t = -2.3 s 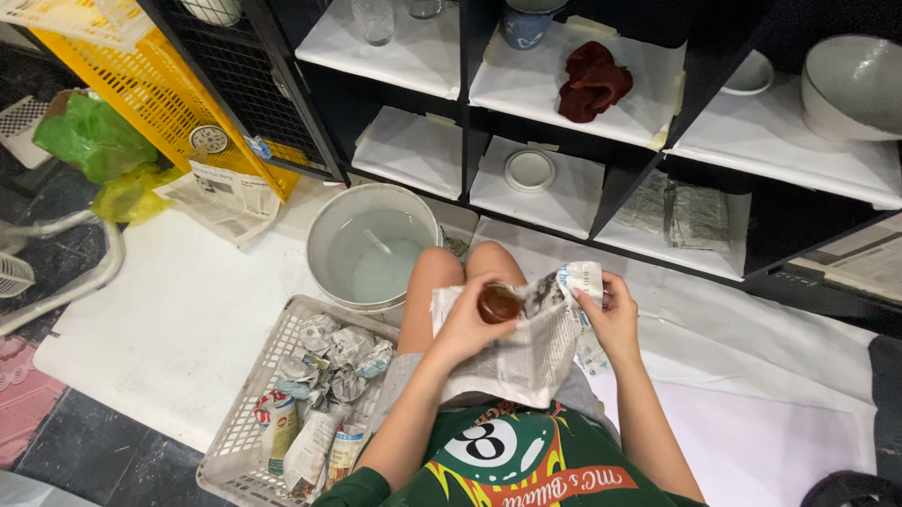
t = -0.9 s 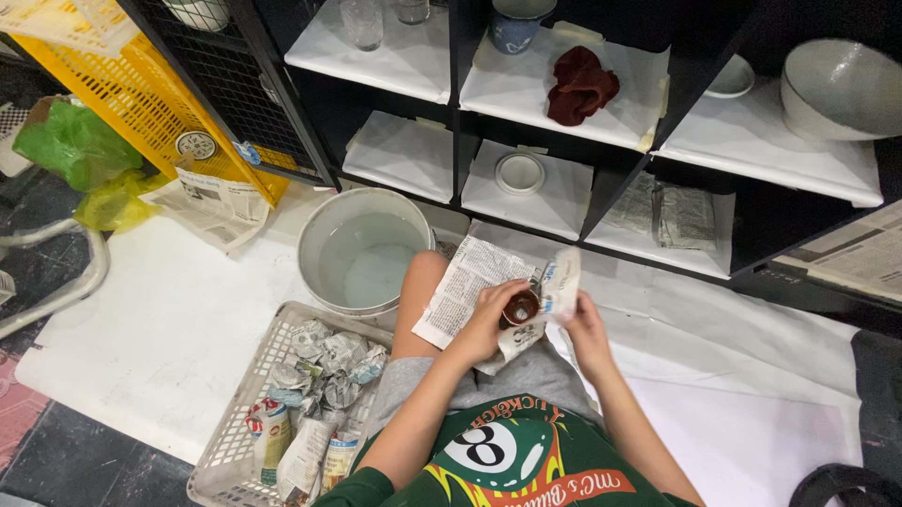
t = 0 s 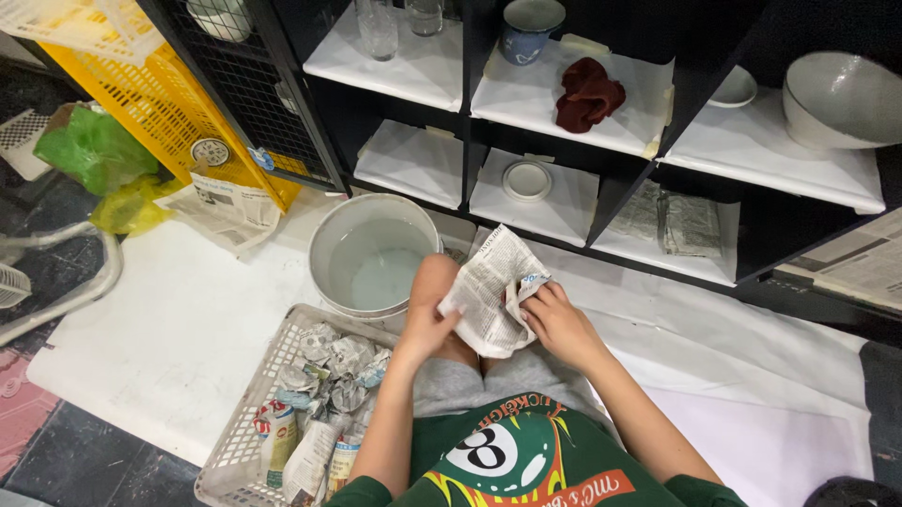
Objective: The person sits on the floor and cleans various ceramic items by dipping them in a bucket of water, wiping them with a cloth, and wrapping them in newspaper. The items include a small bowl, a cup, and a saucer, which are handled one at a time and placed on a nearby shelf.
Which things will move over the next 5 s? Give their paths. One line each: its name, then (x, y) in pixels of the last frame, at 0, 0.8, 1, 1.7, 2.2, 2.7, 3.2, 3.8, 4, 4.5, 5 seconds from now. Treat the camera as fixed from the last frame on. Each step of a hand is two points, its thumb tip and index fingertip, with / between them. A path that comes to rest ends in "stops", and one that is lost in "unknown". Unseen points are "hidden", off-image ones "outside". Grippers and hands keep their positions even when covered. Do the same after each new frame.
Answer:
newspaper wrapping sheet: (495, 292) (520, 276) (524, 278) (521, 274) (541, 293) (542, 296) (527, 298) (540, 298) (537, 297) (537, 302) (530, 302)
left hand: (459, 309)/(450, 297) (522, 329)/(529, 310) (523, 320)/(524, 307) (525, 302)/(512, 277) (524, 323)/(530, 298) (533, 314)/(527, 301) (520, 301)/(526, 271) (535, 319)/(536, 291) (531, 319)/(531, 299) (527, 321)/(538, 299) (531, 323)/(526, 296)
right hand: (523, 318)/(520, 306) (546, 322)/(550, 291) (541, 325)/(542, 303) (535, 304)/(536, 298) (538, 310)/(564, 282) (553, 294)/(546, 283) (539, 316)/(529, 295) (550, 304)/(546, 295) (556, 306)/(553, 293) (544, 296)/(539, 278) (537, 306)/(518, 277)

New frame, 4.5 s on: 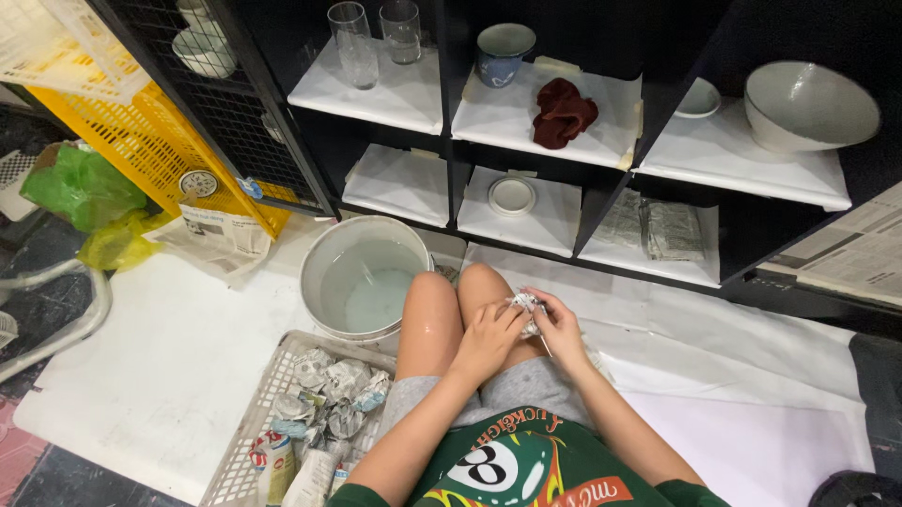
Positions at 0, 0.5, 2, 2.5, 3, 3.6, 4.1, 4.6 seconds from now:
newspaper wrapping sheet: (526, 313) (519, 314) (525, 320) (518, 310) (533, 317) (529, 319) (527, 317) (476, 307)
left hand: (517, 332)/(526, 311) (520, 334)/(514, 308) (512, 310)/(523, 292) (507, 296)/(508, 292) (522, 307)/(533, 297) (528, 338)/(526, 321) (527, 346)/(526, 321) (461, 299)/(463, 282)
right hand: (532, 307)/(527, 289) (527, 317)/(506, 289) (528, 308)/(520, 299) (529, 308)/(529, 302) (538, 310)/(540, 302) (536, 303)/(538, 301) (534, 304)/(542, 305) (488, 299)/(494, 302)

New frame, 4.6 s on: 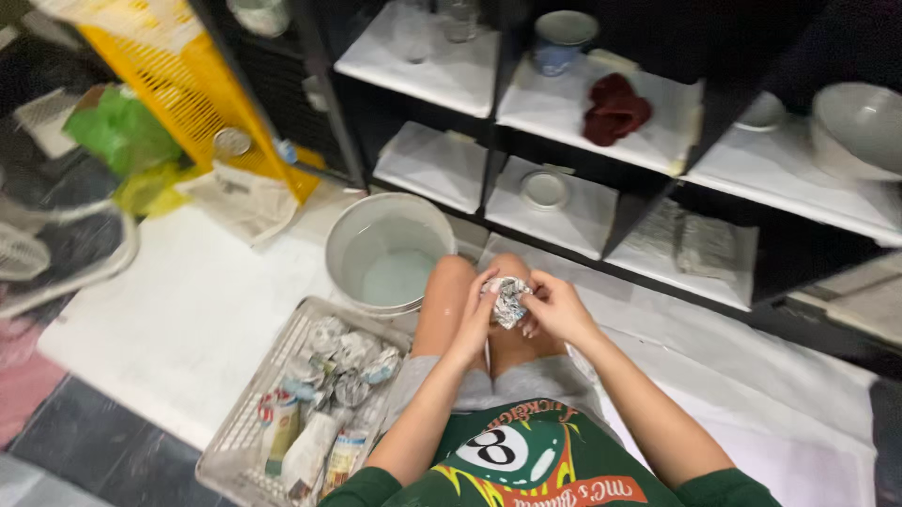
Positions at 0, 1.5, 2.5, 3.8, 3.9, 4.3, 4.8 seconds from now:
newspaper wrapping sheet: (507, 300) (299, 356) (335, 342) hidden hidden hidden hidden
small white saucer: (544, 189) (544, 189) (544, 189) (544, 189) (544, 189) (537, 194) (510, 215)
left hand: (493, 290)/(497, 274) (296, 344)/(299, 347) (345, 328)/(312, 336) (533, 214)/(534, 211) (530, 215)/(533, 212) (525, 221)/(523, 220) (498, 224)/(507, 230)
right hand: (522, 294)/(527, 298) (390, 352)/(381, 342) (529, 286)/(521, 274) (559, 203)/(566, 202) (554, 199)/(558, 203) (538, 203)/(542, 208) (529, 228)/(521, 230)

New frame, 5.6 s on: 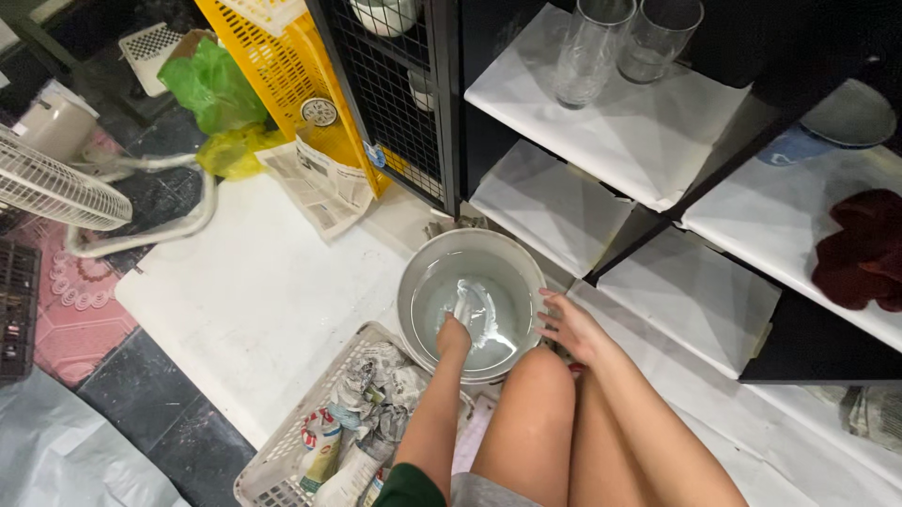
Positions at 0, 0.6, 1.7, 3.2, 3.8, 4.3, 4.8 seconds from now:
small white saucer: (472, 310) (463, 302) (469, 311) (492, 303) (479, 304) (495, 301) (474, 306)
left hand: (456, 321)/(450, 314) (451, 301)/(452, 306) (457, 309)/(451, 302) (493, 292)/(500, 292) (476, 319)/(476, 305) (456, 307)/(457, 310) (465, 302)/(464, 302)
right hand: (550, 299)/(538, 294) (503, 299)/(500, 299) (494, 311)/(495, 300) (508, 322)/(506, 268) (482, 306)/(495, 304) (500, 295)/(503, 289) (476, 301)/(473, 298)

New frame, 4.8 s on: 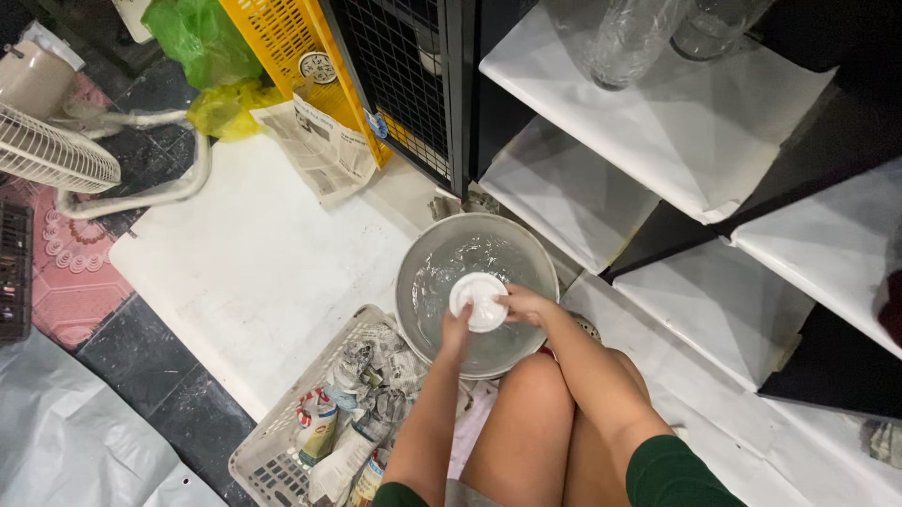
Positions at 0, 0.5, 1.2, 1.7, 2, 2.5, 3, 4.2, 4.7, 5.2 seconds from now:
small white saucer: (479, 301) (462, 275) (454, 303) (478, 300) (471, 304) (472, 274) hidden (482, 289) (479, 313) (502, 313)
dark red cloth: (892, 308) (892, 308) (892, 308) outside outside (759, 348) (469, 275) (479, 257) (472, 267) (506, 260)
left hand: (469, 294)/(469, 292) (452, 287)/(452, 269) (448, 305)/(445, 292) (472, 299)/(462, 289) (465, 294)/(459, 294) (454, 274)/(454, 265) (455, 285)/(463, 267) (447, 281)/(462, 255) (424, 282)/(446, 262) (452, 286)/(453, 265)
right hand: (482, 294)/(479, 288) (502, 305)/(492, 280) (569, 323)/(567, 280) outside outside outside (463, 330)/(443, 295) (484, 323)/(483, 310) (509, 315)/(503, 282) (542, 270)/(503, 260)

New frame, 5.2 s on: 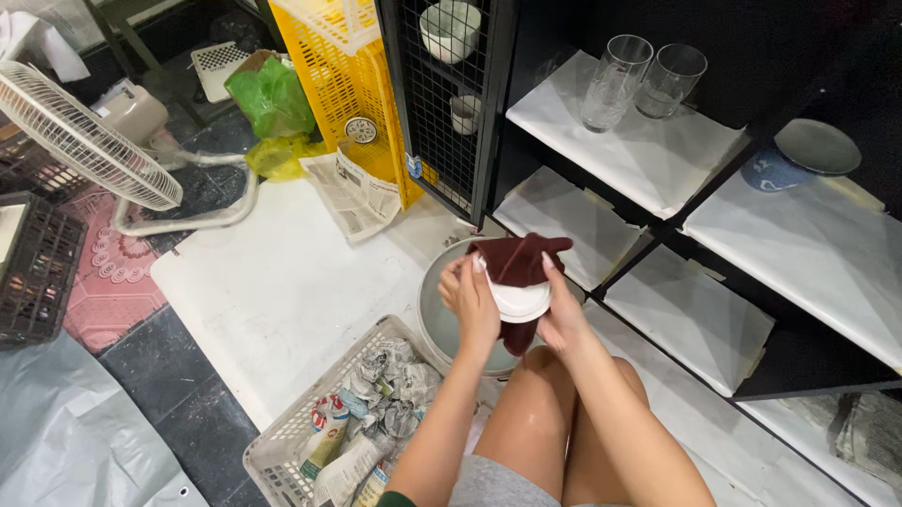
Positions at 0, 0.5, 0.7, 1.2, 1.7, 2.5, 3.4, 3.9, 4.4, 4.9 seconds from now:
small white saucer: (516, 294) (499, 307) (514, 300) (510, 281) (527, 282) (530, 281) (536, 269) (546, 255) (528, 262) (541, 258)
dark red cloth: (517, 265) (501, 276) (497, 275) (477, 265) (500, 269) (504, 271) (509, 263) (514, 262) (499, 256) (510, 262)
left hand: (478, 269)/(478, 260) (480, 283)/(514, 280) (475, 282)/(508, 275) (474, 276)/(468, 261) (496, 283)/(491, 265) (470, 260)/(491, 260) (494, 255)/(492, 239) (510, 276)/(501, 263) (489, 254)/(487, 244) (496, 273)/(502, 247)
right hand: (548, 258)/(517, 254) (509, 266)/(507, 255) (513, 269)/(516, 250) (528, 274)/(524, 279) (545, 272)/(537, 275) (540, 260)/(523, 269) (541, 242)/(534, 237) (566, 253)/(554, 261) (541, 244)/(529, 254) (554, 261)/(546, 247)

